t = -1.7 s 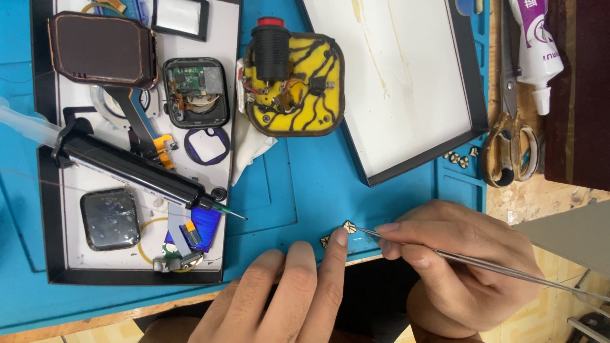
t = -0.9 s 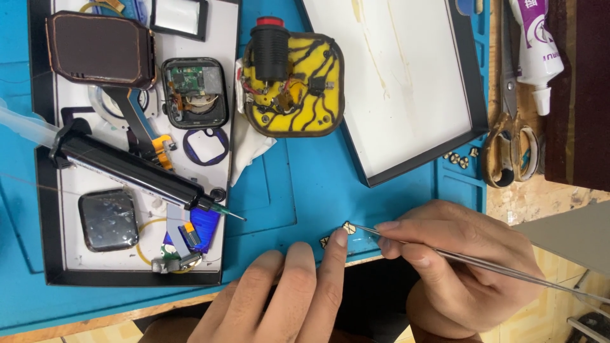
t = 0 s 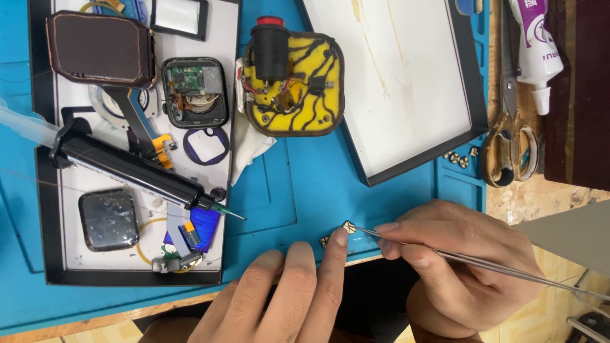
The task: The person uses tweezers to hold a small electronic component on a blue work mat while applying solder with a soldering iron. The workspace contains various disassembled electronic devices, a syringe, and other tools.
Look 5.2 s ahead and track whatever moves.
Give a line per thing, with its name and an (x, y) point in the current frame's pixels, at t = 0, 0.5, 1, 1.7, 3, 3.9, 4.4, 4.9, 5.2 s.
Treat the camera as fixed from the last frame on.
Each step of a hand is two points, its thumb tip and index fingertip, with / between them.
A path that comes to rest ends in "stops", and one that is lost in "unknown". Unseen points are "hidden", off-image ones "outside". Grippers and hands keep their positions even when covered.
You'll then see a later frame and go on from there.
long metal tweezers: (484, 265) (485, 265) (484, 264) (495, 261) outside outside outside (361, 339) (364, 336)
left hand: (332, 257)/(343, 237) (331, 258)/(342, 239) (332, 257)/(342, 237) (327, 259)/(343, 240) outside outside outside outside outside
right hand: (403, 246)/(386, 224) (403, 245)/(385, 224) (404, 246)/(387, 225) (422, 241)/(402, 224) outside (252, 308)/(249, 265) (250, 299)/(247, 261) (250, 296)/(247, 258) (253, 291)/(249, 254)

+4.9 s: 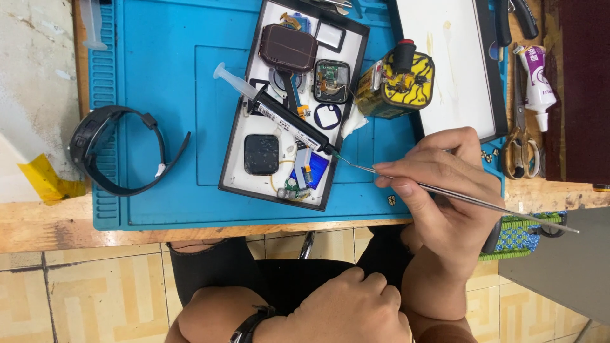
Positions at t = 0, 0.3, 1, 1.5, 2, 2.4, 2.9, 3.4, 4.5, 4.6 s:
long metal tweezers: (462, 196) (464, 195) (541, 196) (532, 203) (524, 206) (521, 206) (516, 204) stops
left hand: (386, 303)/(373, 330) (382, 303)/(371, 328) (381, 240)/(377, 244) (386, 209)/(410, 191) (398, 197)/(416, 187) (404, 196)/(414, 186) (400, 195)/(414, 185) (403, 191)/(415, 183) stops
right hand: (395, 178)/(381, 168) (396, 175)/(383, 166) (491, 176)/(450, 176) (491, 190)/(466, 188) (471, 192)/(455, 189) (470, 191)/(454, 188) (467, 191)/(450, 187) stops

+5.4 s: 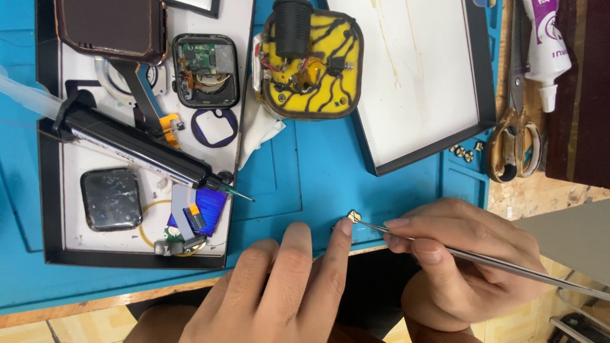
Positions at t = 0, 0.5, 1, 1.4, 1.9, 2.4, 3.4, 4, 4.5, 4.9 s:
left hand: (331, 236)/(345, 225) (331, 239)/(346, 223) (330, 240)/(346, 226) (329, 239)/(346, 225) (326, 239)/(348, 223) (325, 240)/(347, 225) (329, 242)/(347, 225) (326, 243)/(348, 226) (324, 243)/(348, 223) (322, 245)/(348, 225)

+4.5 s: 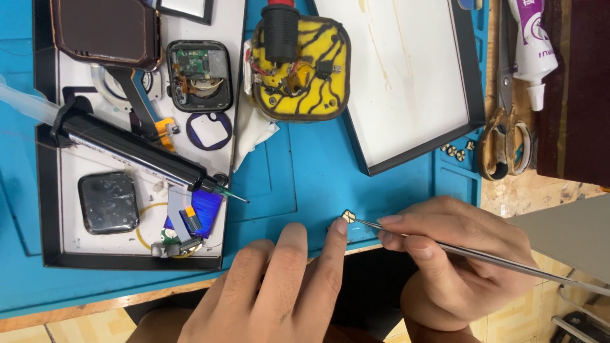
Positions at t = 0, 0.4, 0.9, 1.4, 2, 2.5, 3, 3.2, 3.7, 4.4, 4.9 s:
long metal tweezers: (483, 256) (484, 256) (483, 256) (484, 256) (486, 257) (485, 257) (485, 257) (485, 257) (486, 257) (539, 245) (545, 244)
left hand: (317, 242)/(341, 222) (315, 244)/(342, 224) (315, 242)/(340, 224) (318, 242)/(342, 224) (319, 243)/(342, 224) (316, 246)/(341, 223) (316, 243)/(341, 225) (320, 240)/(342, 224) (313, 243)/(343, 222) (311, 246)/(349, 227) (318, 260)/(341, 232)
right hand: (406, 234)/(394, 218) (407, 235)/(395, 218) (405, 235)/(393, 218) (404, 235)/(393, 219) (406, 234)/(395, 219) (406, 236)/(393, 219) (406, 236)/(393, 219) (405, 237)/(392, 220) (407, 235)/(395, 218) (482, 224)/(437, 209) (497, 224)/(452, 212)

